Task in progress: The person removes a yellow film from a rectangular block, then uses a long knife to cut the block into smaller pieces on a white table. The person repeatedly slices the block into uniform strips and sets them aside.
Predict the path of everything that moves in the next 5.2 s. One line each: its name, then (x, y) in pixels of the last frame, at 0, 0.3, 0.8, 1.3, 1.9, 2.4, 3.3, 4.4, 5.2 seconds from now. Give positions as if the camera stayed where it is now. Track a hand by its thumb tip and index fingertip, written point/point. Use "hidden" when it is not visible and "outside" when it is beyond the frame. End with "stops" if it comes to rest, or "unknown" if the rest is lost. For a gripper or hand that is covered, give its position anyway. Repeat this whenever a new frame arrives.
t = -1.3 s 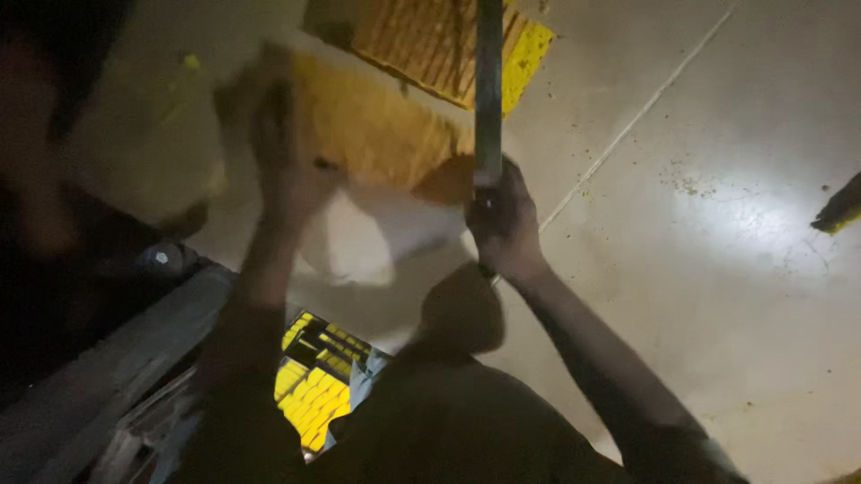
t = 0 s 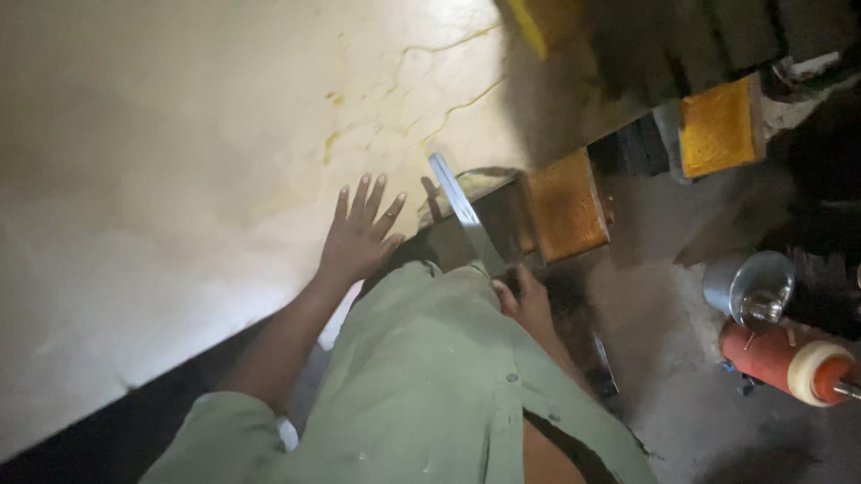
long knife: (471, 226) (520, 202) (523, 158) (527, 110) (490, 207) (374, 228) (386, 261) (358, 225) (347, 205)
yellow rectangular loaf block: (545, 21) (545, 21) outside (422, 49) (257, 215) (253, 238) (268, 257) (272, 255) (274, 252)
left hand: (402, 235)/(400, 191) (429, 83)/(423, 38) outside (454, 77)/(428, 5) (422, 236)/(408, 206) (339, 238)/(306, 172) (343, 227)/(315, 186) stops
right hand: (497, 282)/(509, 272) (546, 262)/(561, 256) (609, 232)/(618, 238) (592, 179)/(597, 169) (517, 260)/(516, 239) (408, 295)/(410, 273) (410, 336)/(420, 311) (388, 310)/(394, 257) (389, 279)/(390, 248)

